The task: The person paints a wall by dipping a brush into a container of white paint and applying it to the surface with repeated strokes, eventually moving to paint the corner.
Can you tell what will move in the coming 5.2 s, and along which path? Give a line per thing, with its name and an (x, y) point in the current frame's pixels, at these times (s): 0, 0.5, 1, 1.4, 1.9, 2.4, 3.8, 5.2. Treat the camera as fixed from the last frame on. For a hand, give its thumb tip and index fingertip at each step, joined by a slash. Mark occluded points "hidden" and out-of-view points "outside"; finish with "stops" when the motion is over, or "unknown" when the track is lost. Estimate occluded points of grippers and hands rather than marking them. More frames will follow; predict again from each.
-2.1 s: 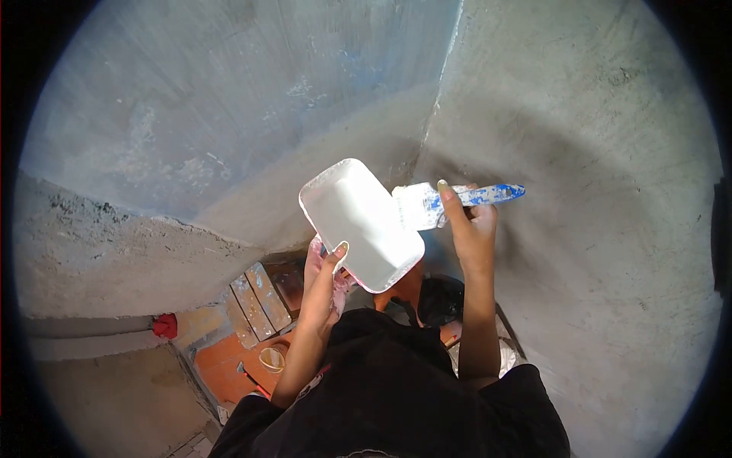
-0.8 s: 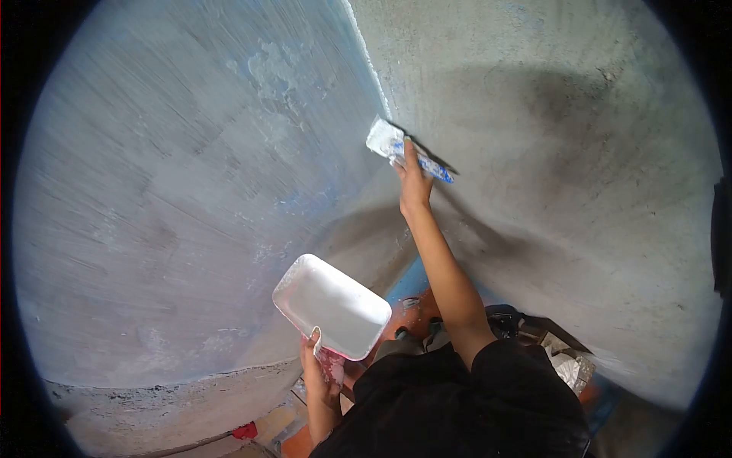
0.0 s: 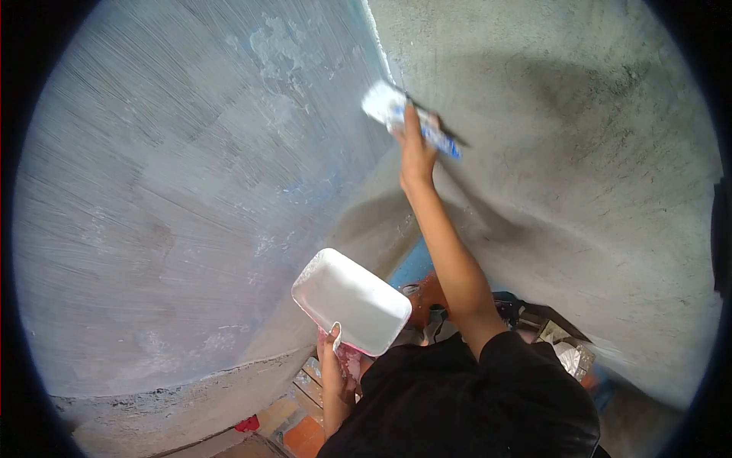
paintbrush with blue handle: (405, 119) (402, 70) (415, 146) outside (401, 80) (392, 45) (378, 66) outside
pink rectangular container of white paint: (351, 302) (351, 302) (351, 305) (354, 305) (355, 312) (340, 316) (340, 314) (321, 340)
left hand: (328, 328)/(337, 316) (330, 327)/(336, 314) (332, 332)/(334, 318) (336, 332)/(337, 317) (340, 336)/(336, 321) (325, 341)/(320, 324) (319, 339)/(322, 322) (300, 362)/(308, 345)
right hand: (409, 109)/(410, 111) (399, 59)/(400, 63) (417, 132)/(414, 133) outside (399, 68)/(398, 76) (400, 33)/(398, 32) (386, 55)/(386, 53) outside

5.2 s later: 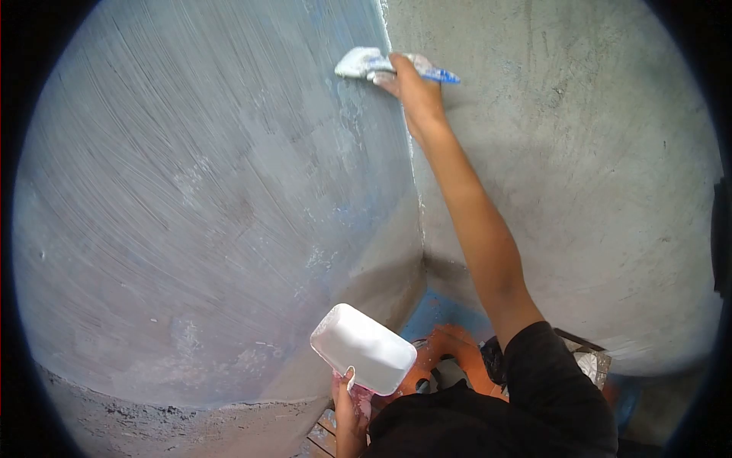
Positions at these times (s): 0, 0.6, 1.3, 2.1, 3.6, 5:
paintbrush with blue handle: (392, 66) (389, 95) (394, 133) (447, 191) (476, 221) (410, 194)
pink rectangular container of white paint: (364, 349) (362, 355) (365, 348) (403, 299) (435, 288) (370, 331)
left hand: (345, 371)/(348, 359) (348, 377)/(344, 364) (352, 370)/(344, 358) (395, 322)/(387, 316) (435, 307)/(414, 304) (358, 353)/(351, 343)
right hand: (394, 58)/(388, 61) (387, 85)/(383, 90) (392, 125)/(392, 128) (436, 179)/(444, 189) (470, 214)/(471, 217) (409, 186)/(410, 190)

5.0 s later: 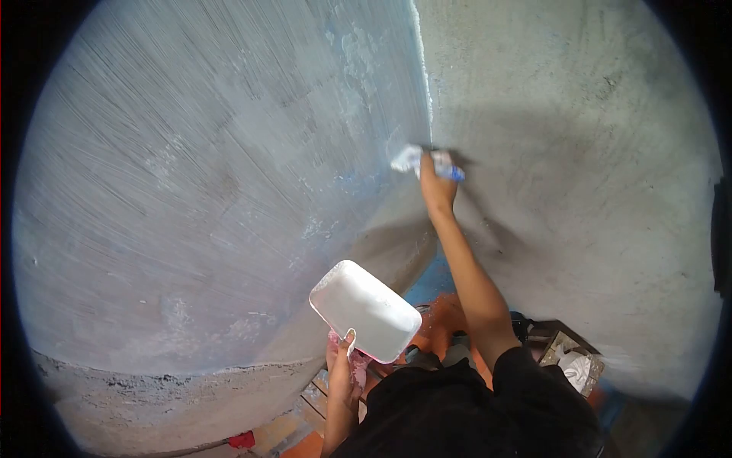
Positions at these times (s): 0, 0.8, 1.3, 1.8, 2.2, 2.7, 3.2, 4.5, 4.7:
paintbrush with blue handle: (424, 165) (418, 150) (418, 151) (390, 32) (420, 205) (394, 100) (377, 80) (403, 224) (370, 139)
pink rectangular container of white paint: (365, 311) (366, 313) (367, 313) (356, 318) (345, 328) (344, 330) (344, 332) (343, 336) (338, 337)
left hand: (348, 334)/(344, 321) (349, 335)/(347, 324) (350, 335)/(349, 325) (340, 340)/(337, 324) (328, 346)/(326, 331) (324, 349)/(327, 335) (323, 351)/(327, 338) (325, 355)/(324, 339) (321, 357)/(320, 341)
right hand: (424, 156)/(425, 161) (416, 140)/(418, 144) (422, 142)/(420, 143) (387, 23)/(386, 29) (421, 194)/(420, 196) (395, 92)/(395, 90) (367, 69)/(372, 73) (402, 216)/(404, 220) (363, 125)/(367, 131)

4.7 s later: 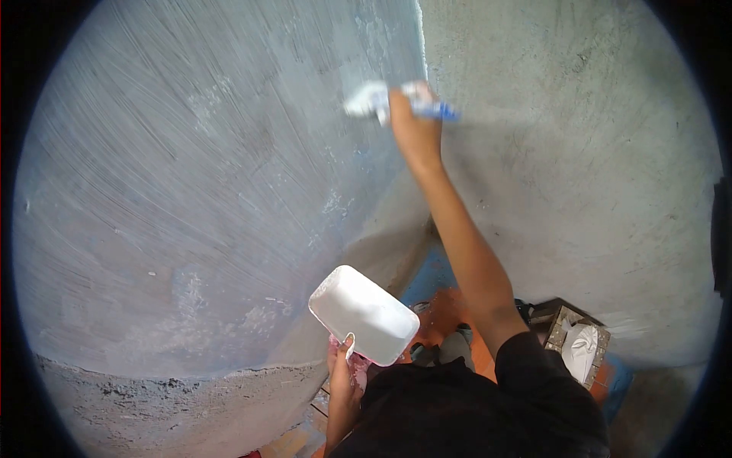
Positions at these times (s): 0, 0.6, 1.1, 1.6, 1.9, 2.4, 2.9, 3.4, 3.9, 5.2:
paintbrush with blue handle: (397, 105) (402, 187) (406, 199) (381, 112) (407, 223) (390, 179) (435, 216) (451, 276) (502, 263) (429, 146)
pink rectangular container of white paint: (364, 315) (356, 317) (361, 318) (359, 317) (353, 318) (357, 318) (376, 295) (417, 286) (444, 283) (413, 321)
left hand: (349, 338)/(343, 323) (339, 339)/(340, 327) (343, 340)/(344, 328) (340, 340)/(339, 327) (334, 341)/(334, 327) (337, 341)/(338, 328) (363, 319)/(357, 305) (417, 311)/(402, 296) (444, 309)/(423, 297) (405, 350)/(397, 335)
right hand: (391, 92)/(393, 99) (399, 181)/(401, 183) (406, 193)/(406, 195) (383, 99)/(382, 106) (407, 216)/(407, 218) (397, 171)/(394, 177) (426, 200)/(436, 212) (434, 281)/(449, 272) (482, 267)/(499, 264) (432, 133)/(431, 145)

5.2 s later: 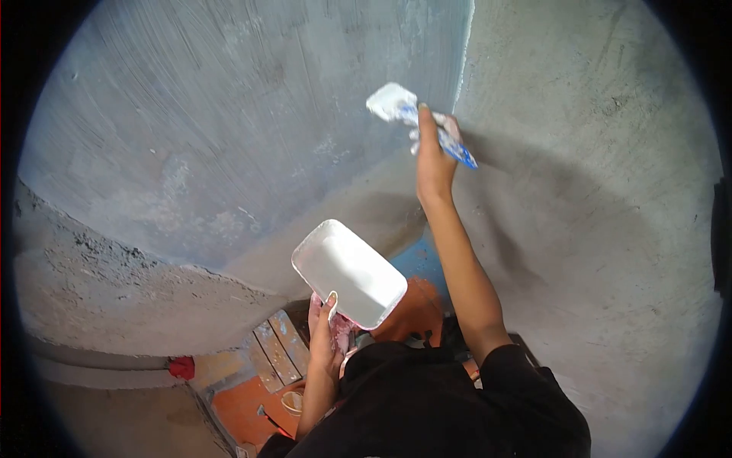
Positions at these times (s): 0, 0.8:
paintbrush with blue handle: (419, 121) (384, 85)
pink rectangular container of white paint: (349, 275) (291, 283)
left hand: (329, 296)/(332, 282) (267, 299)/(274, 289)
right hand: (424, 111)/(422, 122) (386, 75)/(387, 81)

